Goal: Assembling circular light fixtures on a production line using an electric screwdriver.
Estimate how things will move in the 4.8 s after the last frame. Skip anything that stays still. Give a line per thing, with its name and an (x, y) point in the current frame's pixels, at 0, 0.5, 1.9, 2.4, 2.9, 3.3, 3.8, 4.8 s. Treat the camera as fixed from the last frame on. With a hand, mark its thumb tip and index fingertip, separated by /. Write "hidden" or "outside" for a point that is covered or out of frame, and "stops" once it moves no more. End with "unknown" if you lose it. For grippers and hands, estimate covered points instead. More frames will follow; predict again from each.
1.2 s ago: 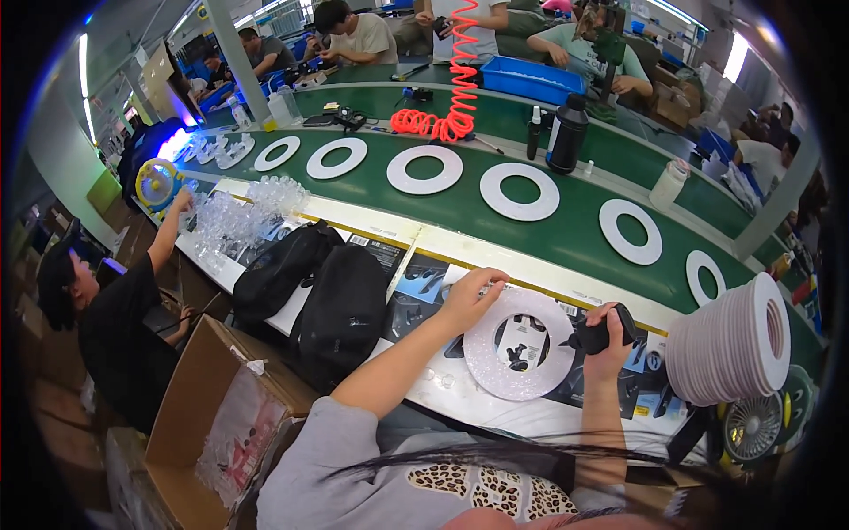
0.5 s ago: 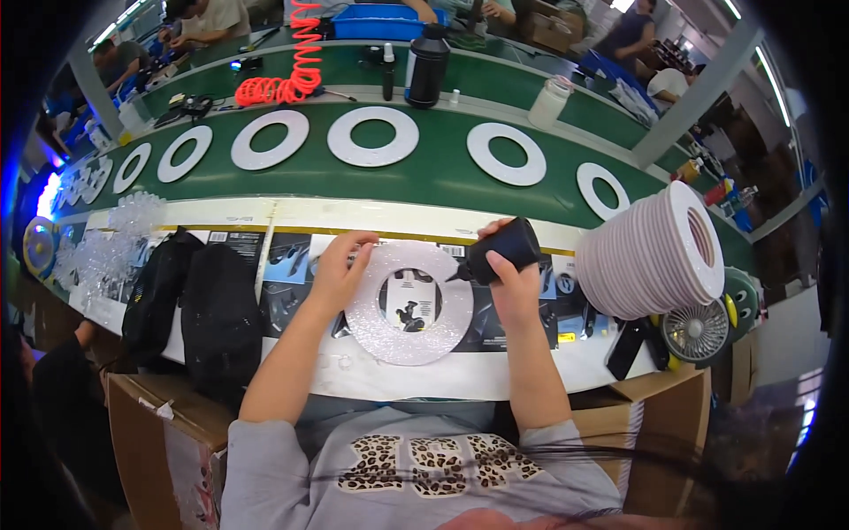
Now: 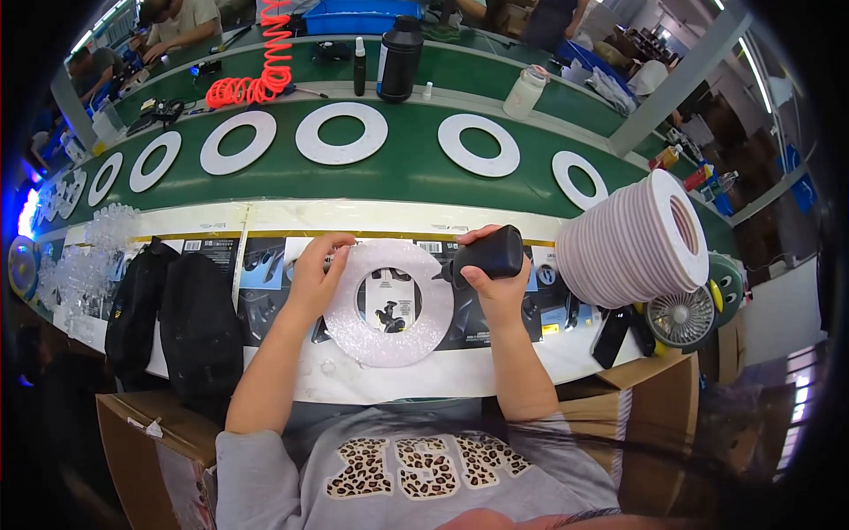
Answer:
black glue bottle with nozzle: (487, 257) (489, 258) (478, 245) (475, 244) (477, 246) (471, 253) (458, 257) (475, 253)
right hand: (457, 269)/(475, 236) (457, 266)/(476, 238) (462, 238)/(471, 224) (461, 238)/(469, 224) (461, 239)/(473, 223) (455, 251)/(464, 235) (445, 253)/(450, 246) (461, 250)/(465, 241)

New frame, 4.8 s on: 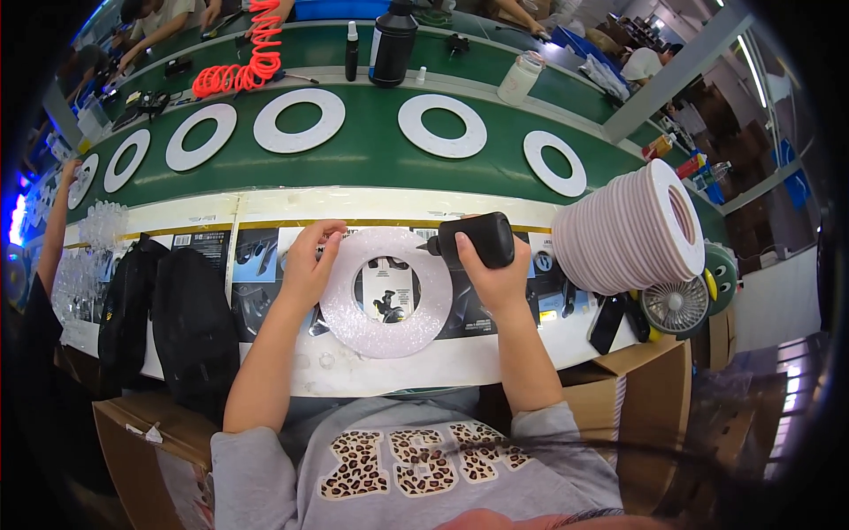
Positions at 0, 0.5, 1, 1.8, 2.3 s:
black glue bottle with nozzle: (475, 240) (483, 271) (482, 272) (496, 261) (495, 259)
right hand: (460, 238)/(464, 228) (469, 267)/(473, 258) (467, 266)/(474, 261) (483, 254)/(489, 253) (482, 252)/(489, 255)

